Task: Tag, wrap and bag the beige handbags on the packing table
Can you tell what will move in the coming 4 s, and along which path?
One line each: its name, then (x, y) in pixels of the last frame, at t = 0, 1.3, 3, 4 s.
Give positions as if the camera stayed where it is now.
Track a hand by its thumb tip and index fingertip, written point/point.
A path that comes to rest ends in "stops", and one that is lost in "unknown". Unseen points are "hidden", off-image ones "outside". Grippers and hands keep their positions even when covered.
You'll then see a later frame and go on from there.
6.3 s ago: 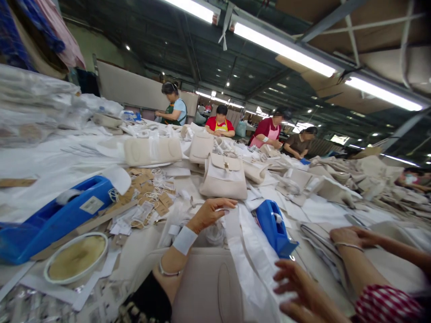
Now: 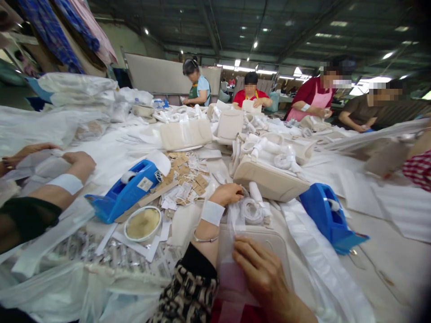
beige handbag with wrapped handles: (244, 262) (232, 240) (236, 246) (234, 243)
translucent plastic wrapping strip: (234, 231) (236, 240) (239, 297) (239, 238)
left hand: (242, 198)/(244, 198) (234, 221)/(245, 216) (241, 255)/(246, 232) (237, 249)/(243, 223)
right hand: (243, 257)/(233, 258) (247, 239)/(236, 241) outside (243, 206)/(242, 212)

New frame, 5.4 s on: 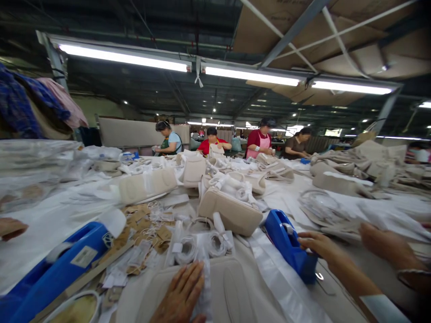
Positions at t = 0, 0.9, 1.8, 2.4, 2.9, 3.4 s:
beige handbag with wrapped handles: (199, 292) (198, 306) (201, 311) (200, 308) (199, 310) outside
translucent plastic wrapping strip: (203, 289) (203, 303) (205, 300) (204, 299) (202, 303) outside
left hand: (197, 308)/(206, 279) (199, 310)/(209, 280) (201, 321)/(207, 281) (201, 320)/(208, 281) (175, 279)/(170, 255) (161, 312)/(160, 277)
right hand: (298, 238)/(297, 237) (322, 283)/(322, 288) (200, 252)/(203, 255) (199, 237)/(199, 230) (228, 259)/(233, 247) (232, 305)/(240, 274)

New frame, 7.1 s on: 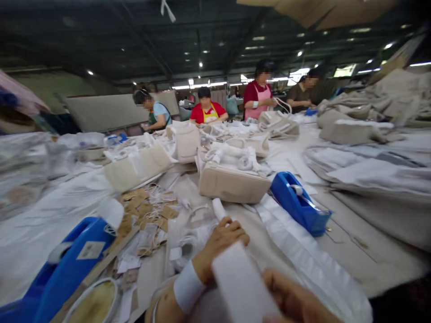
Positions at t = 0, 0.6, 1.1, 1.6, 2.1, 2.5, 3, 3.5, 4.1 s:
beige handbag with wrapped handles: (199, 292) (244, 282) (240, 292) (240, 303) (238, 298) (236, 303) outside outside outside
translucent plastic wrapping strip: hidden hidden hidden (221, 298) (222, 291) (219, 299) outside hidden hidden
white foam sheet: (244, 287) (272, 275) (280, 284) (278, 282) (276, 282) (266, 267) hidden hidden hidden
left hand: (246, 251)/(244, 253) (245, 241)/(252, 251) (246, 243)/(254, 248) (255, 259)/(260, 259) (256, 259)/(259, 255) (259, 258)/(260, 253) (283, 272)/(271, 262) (209, 209)/(223, 201) outside/(165, 321)
right hand: (275, 286)/(258, 261) (257, 258)/(241, 236) (253, 245)/(244, 222) (296, 301)/(282, 303) (259, 266)/(266, 269) (263, 275)/(260, 247) (277, 280)/(274, 240) (136, 282)/(111, 294) (157, 294)/(170, 298)

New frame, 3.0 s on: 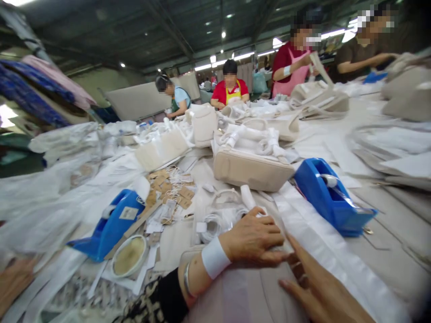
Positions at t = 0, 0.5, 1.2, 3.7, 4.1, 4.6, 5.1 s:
beige handbag with wrapped handles: (236, 292) (163, 314) (185, 281) hidden (194, 281) (171, 289) (179, 292)
white foam sheet: hidden hidden hidden (183, 169) (122, 273) outside (172, 300)
left hand: (289, 260)/(278, 249) (215, 190)/(230, 184) (170, 300)/(177, 274) (169, 176)/(176, 160) (128, 264)/(139, 244) (154, 299)/(164, 262) (181, 271)/(188, 245)
right hand: (282, 266)/(284, 229) (147, 242)/(127, 246) (171, 254)/(181, 259) unknown

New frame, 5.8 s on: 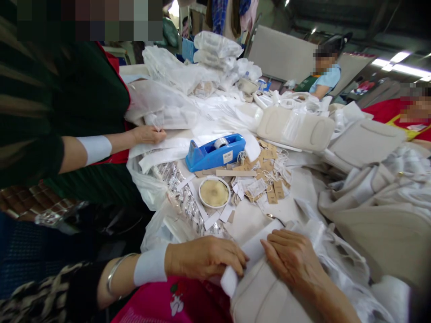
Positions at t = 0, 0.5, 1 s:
white foam sheet: (248, 256) (258, 252) (264, 244)
left hand: (238, 271)/(246, 289) (255, 276)/(253, 265) (259, 262)/(266, 258)
right hand: (263, 243)/(272, 263) (270, 253)/(278, 265) (267, 244)/(267, 252)

